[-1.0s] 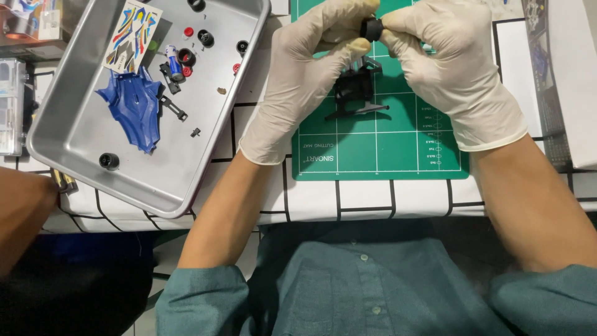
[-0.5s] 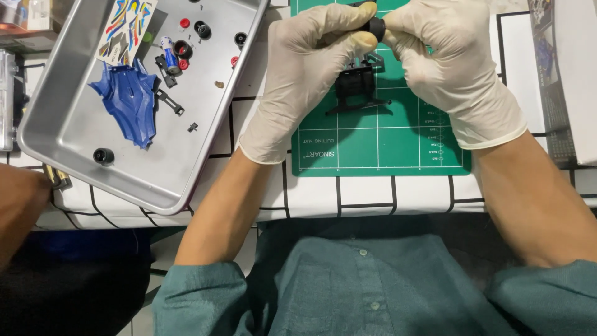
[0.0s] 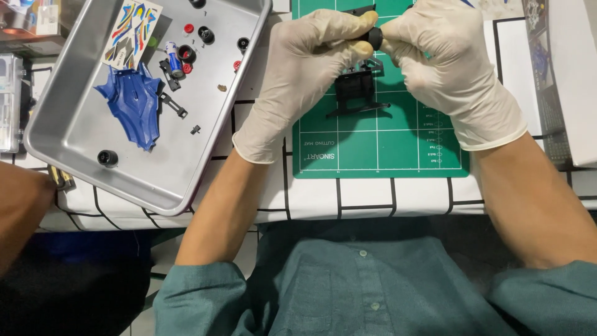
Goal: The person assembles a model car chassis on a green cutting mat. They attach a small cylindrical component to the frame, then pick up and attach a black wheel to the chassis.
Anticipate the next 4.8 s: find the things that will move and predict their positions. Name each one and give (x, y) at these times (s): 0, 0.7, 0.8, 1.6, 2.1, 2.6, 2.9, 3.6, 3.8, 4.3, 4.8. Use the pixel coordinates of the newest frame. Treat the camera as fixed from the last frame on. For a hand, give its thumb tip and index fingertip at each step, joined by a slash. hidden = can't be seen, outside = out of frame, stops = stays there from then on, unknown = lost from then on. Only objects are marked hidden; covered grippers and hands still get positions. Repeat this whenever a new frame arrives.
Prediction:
small black wheel: (374, 38) (372, 41) (372, 39) (373, 28) (369, 40) (370, 42) (373, 36) (366, 23) (366, 30) stops
left hand: (373, 50)/(370, 25) (368, 50)/(367, 28) (366, 48)/(365, 24) (365, 34)/(370, 4) (362, 42)/(367, 23) (366, 46)/(370, 28) (371, 43)/(373, 18) (358, 32)/(360, 4) (360, 40)/(358, 22) (364, 43)/(365, 19) (364, 45)/(367, 16)
right hand: (392, 26)/(387, 45) (381, 30)/(388, 48) (383, 31)/(387, 47) (381, 24)/(385, 30) (372, 35)/(378, 45) (377, 33)/(385, 56) (381, 29)/(406, 59) (376, 23)/(377, 31) (374, 28)/(373, 39) (380, 30)/(380, 56) (387, 34)/(385, 52)

